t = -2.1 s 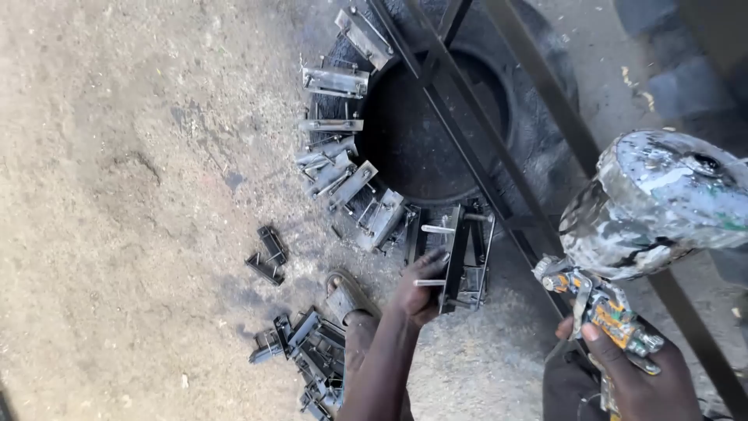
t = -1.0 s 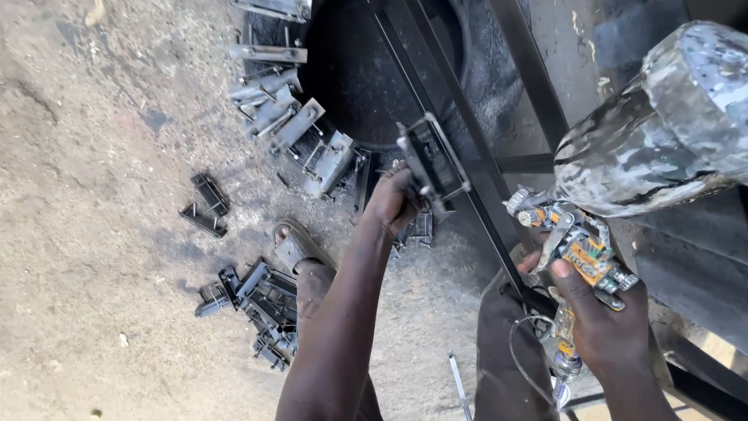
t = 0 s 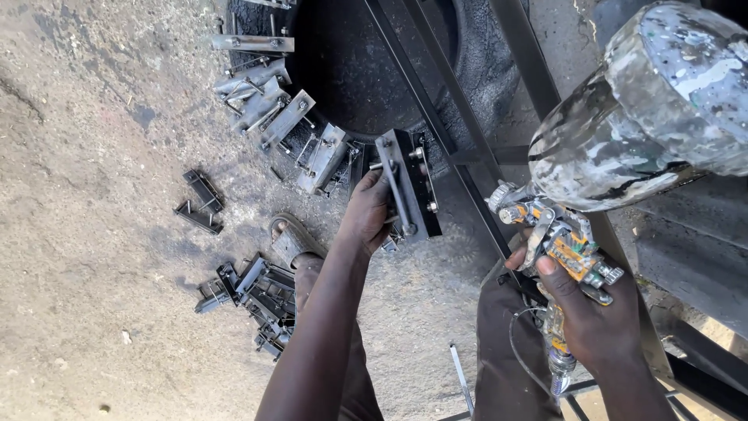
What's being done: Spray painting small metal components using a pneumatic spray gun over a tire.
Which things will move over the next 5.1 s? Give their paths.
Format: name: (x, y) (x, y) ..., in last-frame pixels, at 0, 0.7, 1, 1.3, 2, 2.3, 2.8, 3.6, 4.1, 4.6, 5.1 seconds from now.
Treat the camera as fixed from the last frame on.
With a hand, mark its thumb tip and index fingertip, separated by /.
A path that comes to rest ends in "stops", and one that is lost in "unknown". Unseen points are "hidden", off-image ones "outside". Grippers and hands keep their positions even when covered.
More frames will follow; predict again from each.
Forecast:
paint-stained pneumatic spray gun: (563, 232) (522, 184) (499, 187) (491, 187) (512, 202) (520, 218) (486, 183) (417, 212) (393, 204) (468, 227) (470, 234)
black angle bracket with bolts: (407, 185) (398, 171) (403, 165) (401, 156) (385, 145) (383, 161) (381, 187) (257, 274) (224, 265) stops
steel angle bracket with bolts: (324, 158) (324, 158) (324, 158) (324, 158) (324, 158) (324, 158) (324, 158) (324, 158) (324, 158) (336, 150) (352, 210)
left hand: (398, 170)/(406, 169) (402, 172)/(398, 164) (406, 178)/(391, 160) (380, 151)/(399, 145) (354, 141)/(390, 139) (374, 159)/(380, 152) (368, 196)/(370, 181) (256, 294)/(260, 288) (263, 213)/(262, 203) (347, 164)/(336, 163) (345, 225)/(339, 208)
right hand: (542, 257)/(520, 254) (502, 212)/(486, 230) (479, 215)/(468, 230) (474, 215)/(462, 232) (496, 227)/(482, 245) (506, 242)/(491, 259) (468, 206)/(454, 226) (413, 235)/(411, 232) (385, 222)/(385, 233) (444, 240)/(448, 247) (454, 255)/(441, 261)

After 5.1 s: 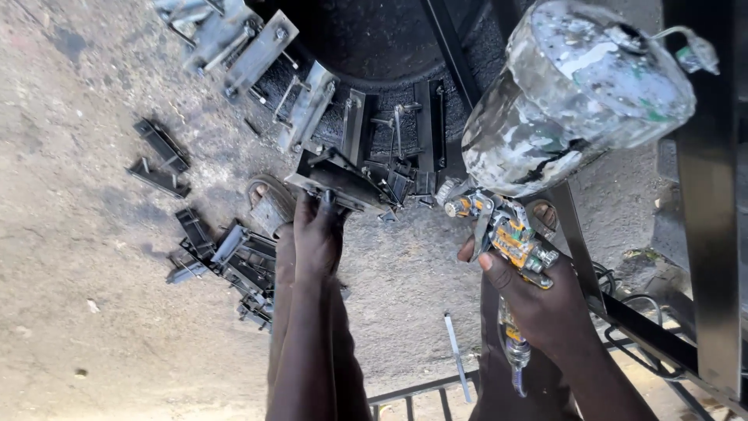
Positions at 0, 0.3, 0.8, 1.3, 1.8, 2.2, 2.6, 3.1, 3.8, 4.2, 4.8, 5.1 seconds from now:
paint-stained pneumatic spray gun: (508, 226) (468, 212) (511, 265) (492, 227) (481, 225) (472, 226) (462, 212) (483, 239) (467, 220) (496, 241) (497, 223) (488, 201)
steel angle bracket with bolts: (341, 181) (353, 170) (343, 162) (354, 169) (354, 171) (341, 173) (338, 172) (343, 161) (342, 155) (344, 156) (356, 161) (353, 165)
left hand: (332, 197)/(323, 175) (335, 170)/(338, 163) (326, 162)/(335, 152) (334, 162)/(348, 165) (335, 169)/(359, 156) (294, 171)/(360, 145) (288, 172)/(356, 143) (288, 172)/(352, 144) (284, 171)/(347, 143) (285, 169)/(347, 144) (298, 166)/(358, 149) (351, 169)/(356, 157)
right hand: (485, 254)/(465, 259) (446, 241)/(433, 241) (494, 290)/(484, 291) (474, 256)/(461, 259) (462, 256)/(450, 260) (456, 257)/(445, 255) (444, 242)/(432, 251) (468, 268)/(463, 259) (446, 248)/(436, 249) (479, 263)/(468, 276) (482, 249)/(472, 261) (467, 228)/(451, 241)

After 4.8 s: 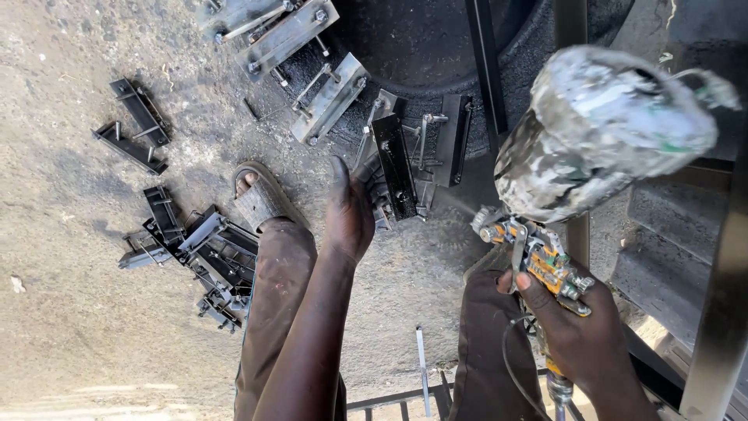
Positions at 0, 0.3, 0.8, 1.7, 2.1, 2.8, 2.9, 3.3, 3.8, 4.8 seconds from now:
paint-stained pneumatic spray gun: (539, 251) (546, 230) (545, 241) (533, 228) (545, 233) (582, 239) (576, 239) (541, 234) (558, 304) (546, 287)
steel angle bracket with bolts: (395, 167) (384, 170) (353, 167) (376, 163) (385, 164) (386, 173) (389, 174) (393, 174) (368, 160) (375, 159)
left hand: (328, 162)/(383, 153) (376, 173)/(379, 161) (378, 178)/(337, 177) (375, 166)/(378, 149) (369, 166)/(379, 165) (369, 175)/(378, 175) (371, 177)/(382, 177) (379, 181)/(388, 158) (360, 167)/(360, 141) (366, 173)/(370, 147)
right hand: (522, 276)/(506, 286) (521, 254)/(498, 265) (525, 261)/(504, 269) (512, 252)/(492, 261) (523, 263)/(502, 264) (554, 268)/(527, 271) (547, 266)/(521, 260) (517, 260)/(497, 257) (535, 316)/(528, 289) (529, 317)/(519, 291)

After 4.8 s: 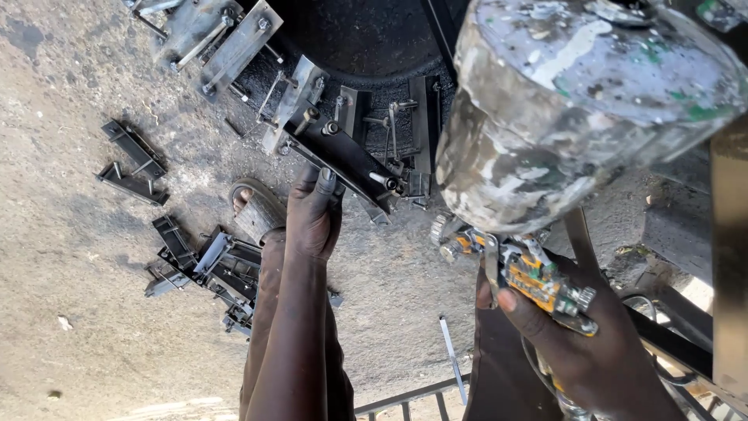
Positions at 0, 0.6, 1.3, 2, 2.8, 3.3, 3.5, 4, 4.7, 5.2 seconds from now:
paint-stained pneumatic spray gun: (524, 267) (494, 215) (508, 221) (444, 206) (475, 230) (520, 207) (532, 231) (525, 249) (535, 264) (585, 296)
steel angle bracket with bolts: (341, 158) (369, 171) (347, 160) (249, 222) (134, 219) stops
dark angle bracket with bolts: (351, 111) (351, 111) (351, 111) (351, 111) (351, 111) (353, 123) (352, 118) (344, 161) (366, 189) (395, 205)
left hand: (332, 174)/(335, 146) (365, 178)/(353, 150) (333, 165)/(334, 149) (225, 226)/(224, 226) (300, 212)/(295, 202) (408, 150)/(348, 123) (399, 149)/(339, 128) (344, 174)/(321, 159) (324, 218)/(356, 189) (351, 217)/(376, 202)
right hand: (509, 301)/(497, 274) (474, 248)/(462, 247) (485, 250)/(464, 261) (426, 237)/(414, 244) (460, 261)/(449, 264) (492, 231)/(484, 220) (508, 252)/(504, 236) (498, 262)/(494, 257) (525, 302)/(511, 281) (570, 330)/(547, 331)

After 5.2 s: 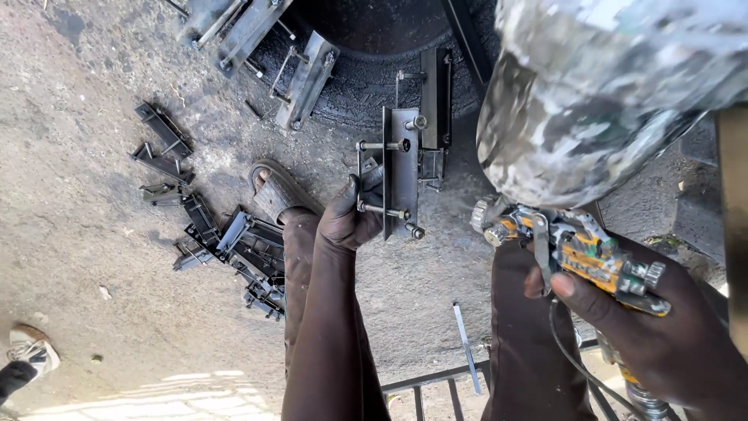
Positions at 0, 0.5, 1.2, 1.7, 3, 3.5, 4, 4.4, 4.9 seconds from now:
paint-stained pneumatic spray gun: (576, 249) (599, 251) (606, 250) (585, 269) (554, 249) (549, 263) (617, 292) (604, 308) (582, 265)
dark angle bracket with bolts: (399, 173) (407, 185) (399, 172) (372, 135) (326, 113) (304, 124) (303, 114) (330, 109) (332, 102)
left hand: (356, 187)/(382, 173) (361, 190)/(394, 183) (357, 182)/(386, 172) (345, 159)/(367, 137) (347, 140)/(310, 86) (310, 149)/(320, 110) (281, 155)/(296, 123) (325, 135)/(317, 106) (344, 130)/(318, 103)
right hand: (559, 282)/(538, 286) (566, 279)/(540, 282) (577, 277)/(547, 281) (563, 301)/(542, 295) (531, 292)/(517, 250) (524, 298)/(499, 297) (580, 340)/(547, 321) (564, 339)/(546, 330) (548, 302)/(524, 318)

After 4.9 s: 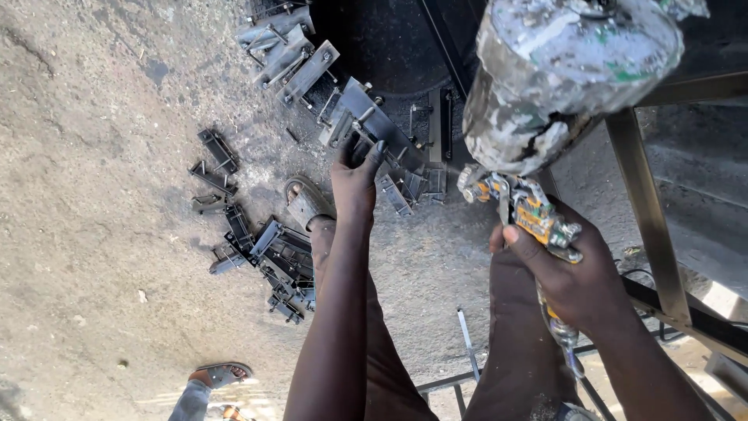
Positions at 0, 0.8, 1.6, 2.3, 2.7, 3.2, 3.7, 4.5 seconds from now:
paint-stained pneumatic spray gun: (526, 207) (499, 162) (388, 156) (392, 178) (362, 183) (391, 158) (410, 147) (462, 174)
dark angle bracket with bolts: (376, 126) (363, 144) (329, 151) (307, 169) (299, 180) (238, 221) (240, 215) (240, 215)
steel angle bracket with bolts: (338, 120) (338, 120) (338, 120) (338, 120) (338, 120) (338, 120) (338, 120) (358, 103)
left hand: (383, 145)/(361, 129) (381, 175)/(345, 145) (332, 188)/(314, 157) (286, 171)/(296, 172) (263, 179)/(292, 189) (242, 214)/(240, 233) (333, 211)/(330, 215) (346, 117)/(346, 116)
right hand: (509, 229)/(497, 243) (480, 181)/(474, 209) (377, 177)/(380, 192) (382, 199)/(381, 221) (356, 197)/(356, 207) (380, 176)/(380, 179) (400, 162)/(397, 175) (450, 189)/(441, 202)

